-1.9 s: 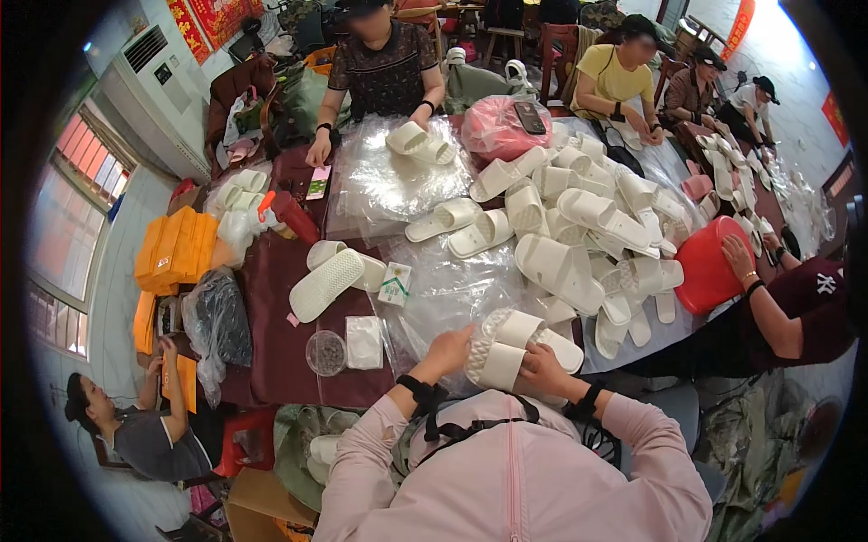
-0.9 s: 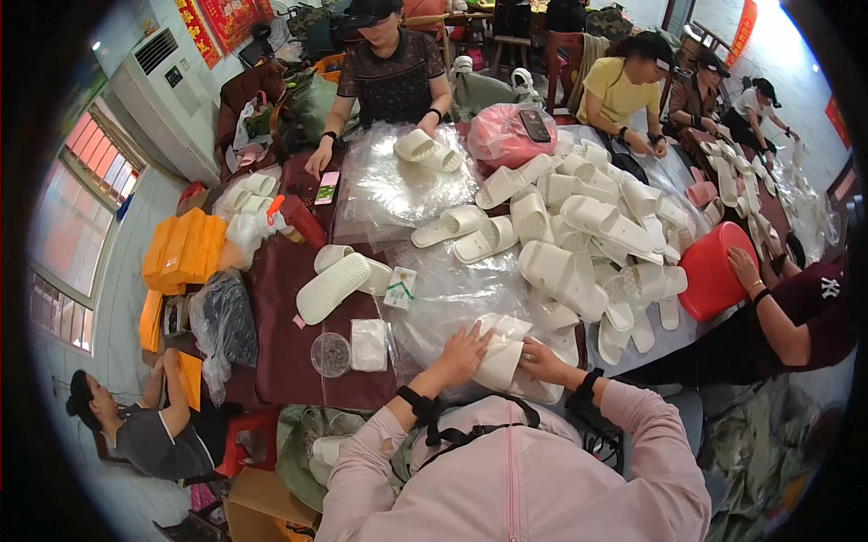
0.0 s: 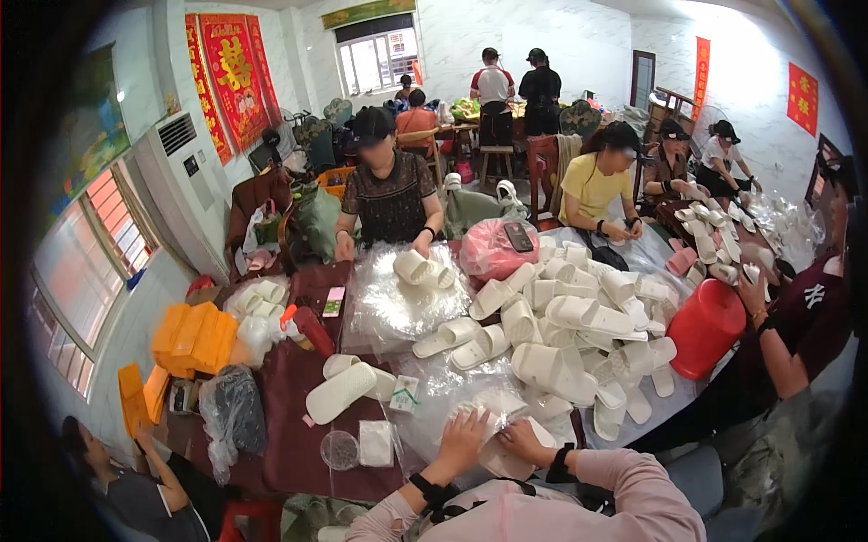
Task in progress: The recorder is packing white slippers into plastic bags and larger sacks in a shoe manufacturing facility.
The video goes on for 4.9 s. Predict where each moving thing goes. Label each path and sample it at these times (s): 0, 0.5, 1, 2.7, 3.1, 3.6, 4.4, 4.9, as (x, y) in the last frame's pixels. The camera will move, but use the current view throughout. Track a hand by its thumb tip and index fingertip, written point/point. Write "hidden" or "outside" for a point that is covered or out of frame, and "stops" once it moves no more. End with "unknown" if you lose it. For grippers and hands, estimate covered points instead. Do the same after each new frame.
pair of white quilted slippers: (505, 431) (492, 432) (493, 432) (484, 431) (495, 422) (486, 419) (487, 395) (480, 401)
clear plastic bag: (461, 404) (464, 405) (467, 404) (466, 404) (472, 402) (462, 404) (457, 376) (473, 376)
left hand: (480, 434)/(486, 412) (454, 411)/(446, 411) (453, 432)/(454, 418) (459, 456)/(459, 422) (473, 448)/(478, 418) (503, 450)/(517, 433) (508, 445)/(525, 430) (449, 403)/(419, 377)
right hand: (498, 439)/(500, 434) (497, 440)/(498, 433) (498, 441)/(498, 436) (481, 448)/(487, 440) (484, 451)/(488, 438) (493, 452)/(488, 434) (492, 443)/(485, 421) (485, 428)/(482, 410)

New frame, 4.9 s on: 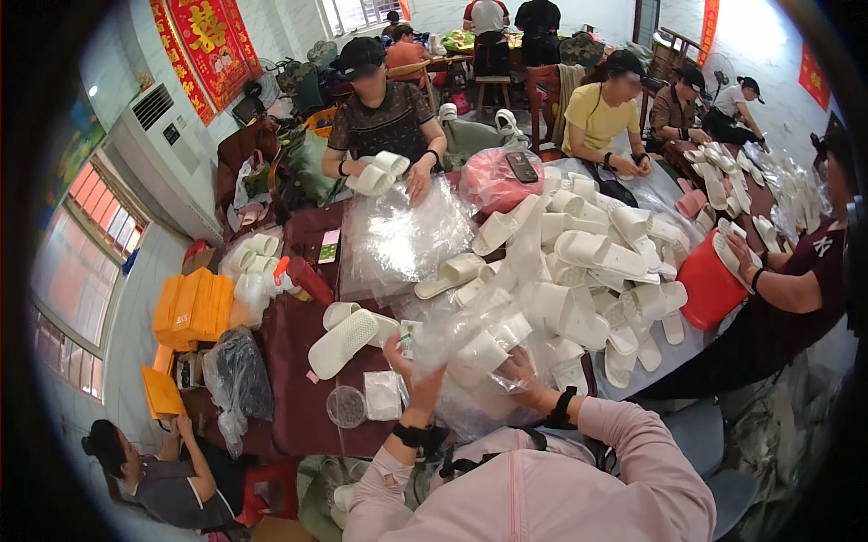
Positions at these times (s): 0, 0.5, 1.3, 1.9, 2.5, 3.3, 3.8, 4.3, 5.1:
pair of white quilted slippers: (488, 347) (494, 346) (472, 341) (482, 355) (487, 388) (379, 502) (380, 514) (380, 514) (356, 500)
clear plastic bag: (481, 325) (483, 332) (477, 355) (480, 357) (473, 386) (384, 485) (388, 497) (388, 500) (362, 493)
green woven sack: (330, 491) (330, 491) (330, 491) (330, 491) (330, 491) (357, 527) (354, 519) (366, 506) (362, 503)
left hand: (455, 353)/(422, 326) (446, 347)/(453, 340) (460, 360)/(464, 357) (490, 381)/(490, 364) (473, 437)/(471, 427) (393, 541)/(377, 541) outside outside (388, 491)/(370, 474)
right hand: (495, 377)/(491, 358) (504, 382)/(495, 371) (497, 365)/(493, 349) (507, 389)/(505, 339) (525, 354)/(493, 344) (386, 473)/(377, 460) (431, 488)/(425, 476) (452, 471)/(447, 459) (505, 432)/(504, 422)

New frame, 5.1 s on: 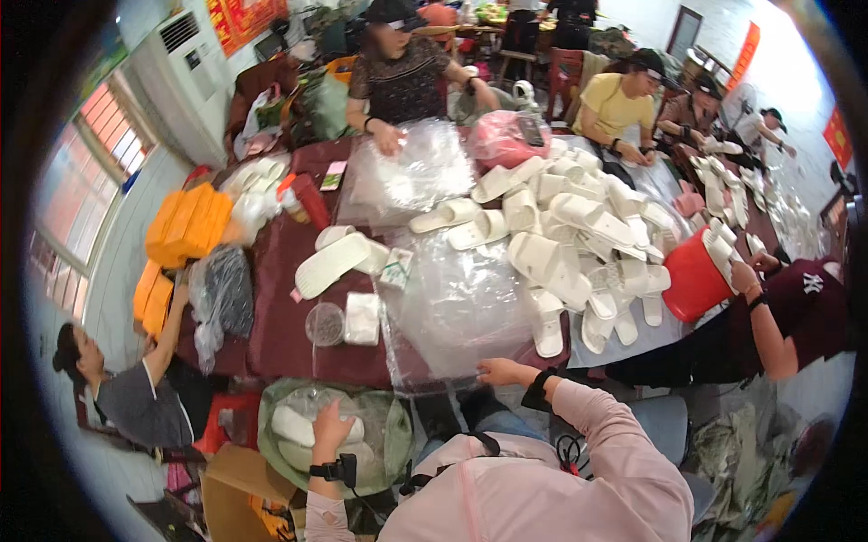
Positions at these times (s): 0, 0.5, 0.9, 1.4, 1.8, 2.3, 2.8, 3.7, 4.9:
pair of white slide slippers: (548, 268) (548, 268) (564, 253) (538, 254) (533, 266) (521, 309) (515, 308) (508, 296) (529, 299)
left hand: (352, 421)/(337, 401) (447, 366)/(444, 348) (458, 364)/(466, 348) (462, 357)/(470, 346) (460, 372)/(471, 359) (462, 358)/(475, 349) (461, 363)/(474, 351) (471, 340)/(469, 332) (490, 266)/(490, 255)
right hand: (477, 378)/(477, 369) (525, 292)/(526, 285) (572, 251)/(569, 243) (540, 274)/(531, 257) (529, 284)/(526, 266) (525, 334)/(521, 321) (507, 323)/(507, 305) (513, 330)/(510, 304) (524, 314)/(535, 282)

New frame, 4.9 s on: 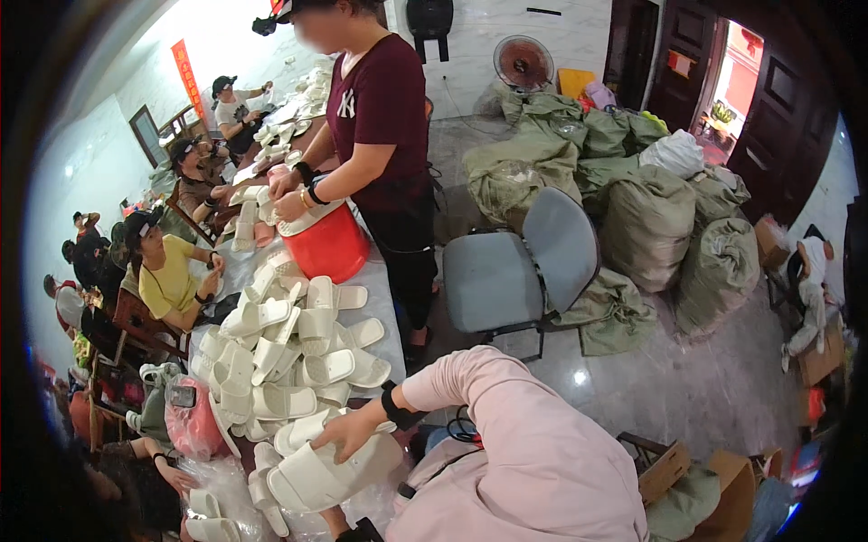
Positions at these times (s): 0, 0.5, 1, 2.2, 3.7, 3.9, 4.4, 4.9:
pair of white slide slippers: (330, 458) (359, 448) (410, 442) (386, 437) (291, 439) (301, 458) (344, 482) (341, 475)
clear plastic bag: (327, 518) (327, 518) (327, 518) (319, 505) (281, 466) (296, 476) (335, 492) (329, 486)
left hand: (309, 469)/(299, 466) (364, 479)/(344, 481) (356, 482)/(338, 481) (339, 471)/(325, 464) (307, 484)/(280, 510) (312, 495)/(304, 494) (363, 495)/(365, 492) (335, 490)/(340, 489)
right hand: (344, 465)/(314, 448) (355, 447)/(335, 437) (385, 442)/(374, 448) (369, 439)/(358, 440) (314, 466)/(294, 451) (312, 479)/(298, 469) (346, 485)/(330, 487) (296, 399)/(176, 291)

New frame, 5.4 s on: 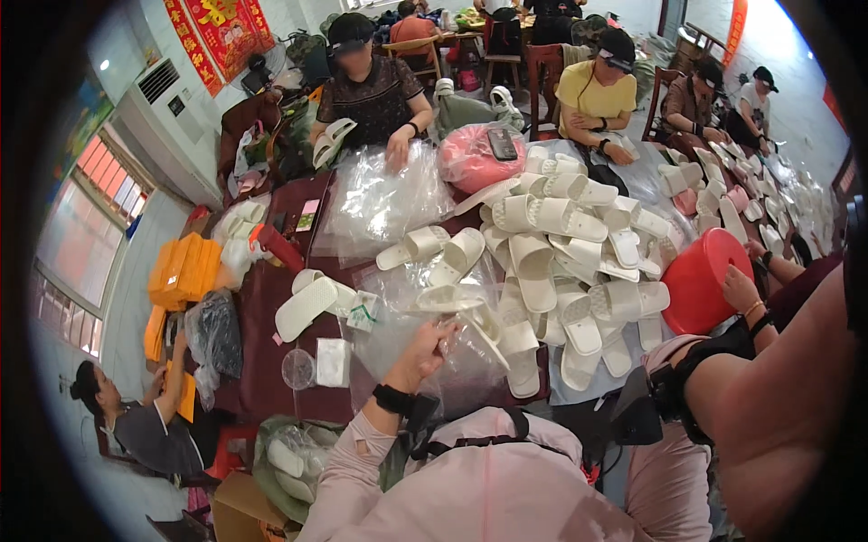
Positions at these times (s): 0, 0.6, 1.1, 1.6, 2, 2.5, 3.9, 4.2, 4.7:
pair of white slide slippers: (458, 314) (466, 320) (371, 439) (320, 485) (304, 484) (299, 459) stops
clear plastic bag: (448, 325) (476, 330) (384, 425) (324, 480) (308, 477) (304, 455) stops
green woven sack: (298, 463) (298, 463) (298, 463) (316, 469) (309, 470) (334, 468) (294, 461) stops
left hand: (453, 325)/(457, 319) (482, 342)/(492, 329) (360, 454)/(355, 434) (344, 514)/(344, 513) (340, 515)/(326, 506) (325, 511)/(327, 513) (413, 369)/(410, 352) (425, 357)/(420, 342) (379, 324)/(353, 310)
right hand: (720, 438)/(784, 344) (516, 363)/(508, 296) (419, 383)/(407, 369) (325, 458)/(317, 449) (323, 488)/(294, 459) (396, 431)/(388, 419) (477, 362)/(476, 349) (439, 347)/(451, 330) (432, 326)/(436, 328)

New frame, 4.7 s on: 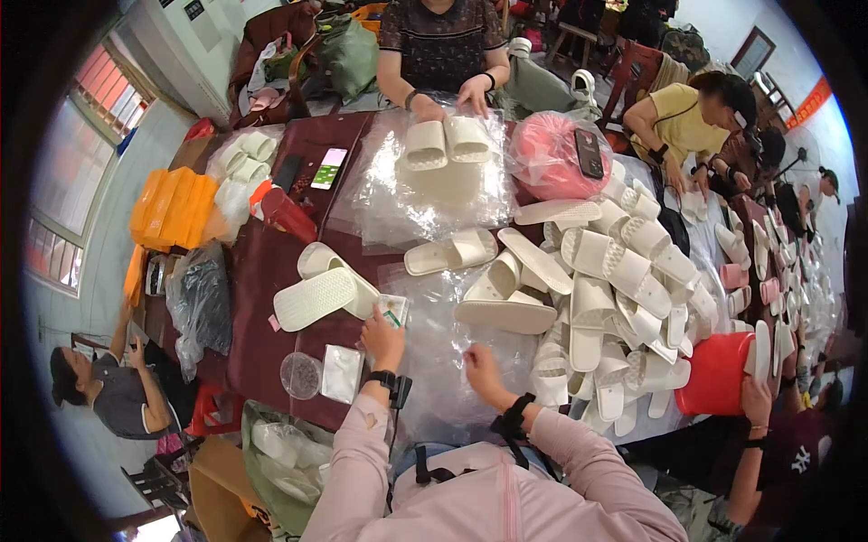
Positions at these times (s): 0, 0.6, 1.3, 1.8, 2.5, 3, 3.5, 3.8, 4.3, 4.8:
small white and green packet: (391, 313) (441, 348) (441, 339) (437, 313) (414, 286) (409, 303) stops
white textured-sole slipper: (505, 316) (502, 314) (640, 283) (574, 330) (540, 353) (514, 372) (512, 395) (515, 384) (503, 371) (508, 334)
white quilted slipper: hidden hidden (552, 305) (538, 407) (499, 378) (511, 338) (511, 338) (511, 338) (511, 338) hidden
left hand: (401, 328)/(374, 305) (442, 366)/(429, 338) (448, 350)/(435, 311) (439, 328)/(430, 291) (410, 301)/(414, 274) (442, 416)/(451, 402) (447, 409)/(460, 395) (454, 374)/(456, 369) (477, 372)/(482, 369) (468, 345)/(481, 342)
right hand: (465, 355)/(468, 355) (528, 318)/(519, 291) (618, 304)/(637, 294) (576, 350)/(579, 346) (549, 354)/(548, 368) (509, 361)/(531, 340) (522, 392)/(525, 378) (526, 395)/(518, 383) (529, 390)/(533, 366) (530, 345)/(530, 312)

